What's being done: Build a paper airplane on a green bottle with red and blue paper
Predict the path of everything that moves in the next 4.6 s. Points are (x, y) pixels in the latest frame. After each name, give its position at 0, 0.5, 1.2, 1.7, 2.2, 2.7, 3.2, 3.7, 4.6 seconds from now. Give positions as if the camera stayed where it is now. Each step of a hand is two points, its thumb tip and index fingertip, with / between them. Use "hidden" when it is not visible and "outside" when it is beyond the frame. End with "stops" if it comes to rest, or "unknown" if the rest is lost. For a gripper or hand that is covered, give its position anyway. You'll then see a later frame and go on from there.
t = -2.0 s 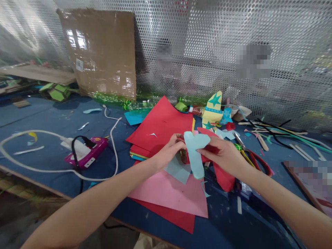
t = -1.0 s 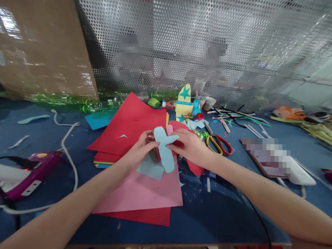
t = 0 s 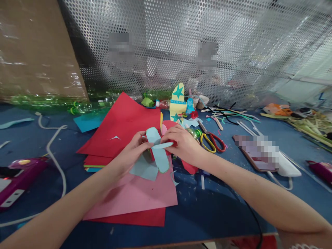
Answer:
green bottle airplane with red wings and blue tail: (172, 145) (172, 145) (172, 145) (172, 142) (174, 140) (175, 138) stops
left hand: (156, 142)/(152, 135) (147, 147)/(151, 136) (157, 151)/(153, 133) (152, 146)/(144, 128) (150, 145)/(144, 126) (149, 139)/(140, 123) (149, 140)/(148, 135) (147, 139)/(146, 133) (149, 142)/(146, 136)
right hand: (161, 146)/(161, 146) (161, 146)/(158, 146) (160, 148)/(159, 149) (199, 131)/(200, 132) (201, 139)/(199, 131) (198, 141)/(201, 134) (197, 140)/(201, 135) (197, 142)/(202, 135) (200, 141)/(204, 134)

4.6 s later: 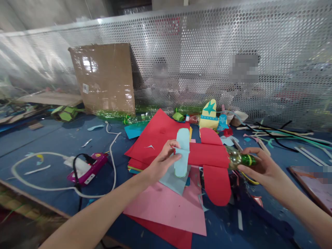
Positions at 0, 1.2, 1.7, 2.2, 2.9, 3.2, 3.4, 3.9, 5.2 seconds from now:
green bottle airplane with red wings and blue tail: (208, 156) (203, 148) (185, 140) stops
light blue paper sheet: (175, 178) (175, 178) (175, 178) (175, 178) (181, 172) (181, 173) (180, 174) (179, 183) (214, 209)
dark blue glue gun: (252, 208) (252, 208) (252, 208) (252, 208) (263, 206) (263, 194) (252, 186) (246, 173) (247, 173)
left hand: (181, 155)/(178, 149) (179, 153)/(172, 132) (168, 148)/(162, 127) (155, 141)/(155, 126) (189, 169)/(185, 165) (184, 167)/(182, 157) (183, 168)/(181, 156) (182, 167)/(181, 153) (202, 185)/(198, 184)
right hand: (237, 163)/(243, 155) (243, 156)/(240, 143) (244, 155)/(241, 149) (252, 173)/(257, 174) (267, 211)/(266, 207) (269, 200)/(267, 196) (257, 190)/(258, 190) (251, 178)/(251, 177) (223, 187)/(220, 194)

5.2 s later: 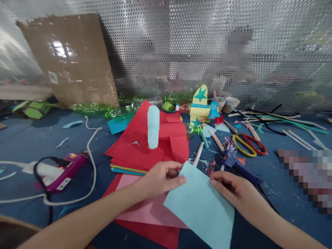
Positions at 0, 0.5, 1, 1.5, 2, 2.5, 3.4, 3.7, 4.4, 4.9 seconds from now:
light blue paper sheet: (201, 205) (198, 204) (202, 222) (197, 211) (197, 222) (195, 229) (191, 201) (194, 190) stops
left hand: (189, 181)/(187, 179) (187, 178)/(185, 182) (190, 190)/(192, 182) (189, 186)/(197, 182) (197, 196)/(202, 195) (197, 199)/(197, 200) (188, 184)/(192, 181) outside/(191, 215) (177, 203)/(177, 202) (177, 196)/(182, 187)
right hand: (211, 181)/(209, 187) (210, 184)/(213, 188) (210, 185)/(209, 194) (207, 196)/(205, 202) (204, 202)/(197, 204) (205, 203)/(199, 202) (208, 224)/(203, 214) (209, 218)/(201, 207) (212, 200)/(209, 202) (208, 194)/(213, 197)

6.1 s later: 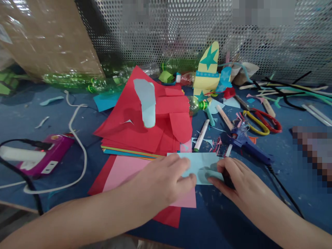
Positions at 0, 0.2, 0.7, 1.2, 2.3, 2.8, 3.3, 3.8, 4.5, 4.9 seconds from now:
light blue paper sheet: (196, 168) (195, 168) (196, 168) (196, 168) (196, 168) (196, 168) (196, 169) (195, 169) (194, 177) (198, 167)
left hand: (181, 176)/(188, 179) (190, 189)/(194, 192) (191, 188)/(194, 191) (193, 188)/(192, 192) (190, 187)/(195, 191) (191, 187)/(193, 189) unknown
right hand: (213, 177)/(219, 177) (213, 174)/(220, 177) (219, 176)/(217, 173) (219, 200)/(202, 194) (246, 197)/(230, 195) (218, 196)/(201, 185) (221, 195)/(203, 187) (220, 195)/(202, 188) (217, 175)/(213, 164) (228, 169)/(228, 157)

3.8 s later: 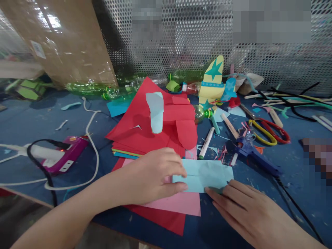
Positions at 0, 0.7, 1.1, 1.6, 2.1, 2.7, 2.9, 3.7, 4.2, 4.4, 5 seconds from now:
light blue paper sheet: (200, 176) (199, 184) (204, 173) (213, 173) (212, 169) (212, 165) (211, 165) (221, 166) (220, 170) (219, 164) (226, 152)
right hand: (226, 203)/(207, 195) (222, 183)/(219, 171) (233, 177)/(234, 165) (227, 176)/(226, 170) (227, 173)/(225, 181) (233, 166)/(227, 169) (231, 167)/(227, 169) (222, 180)/(221, 181) (217, 185)/(218, 187) (221, 177)/(223, 182) (228, 168)/(226, 172)

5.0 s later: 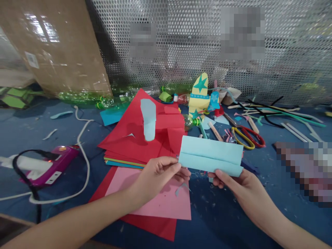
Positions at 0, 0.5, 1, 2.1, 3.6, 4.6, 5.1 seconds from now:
light blue paper sheet: (211, 156) (210, 158) (209, 161) (196, 158) (206, 166) (217, 180) (223, 173)
left hand: (184, 164)/(188, 174) (184, 162)/(187, 176) (178, 167)/(188, 179) (172, 149)/(187, 171) (193, 182)/(193, 185) (190, 192)/(200, 186) (187, 182)/(184, 179)
right hand: (213, 170)/(213, 175) (213, 171)/(213, 178) (212, 175)/(214, 181) (218, 168)/(212, 177) (209, 181)/(210, 174) (207, 189)/(204, 184) (211, 184)/(217, 192)

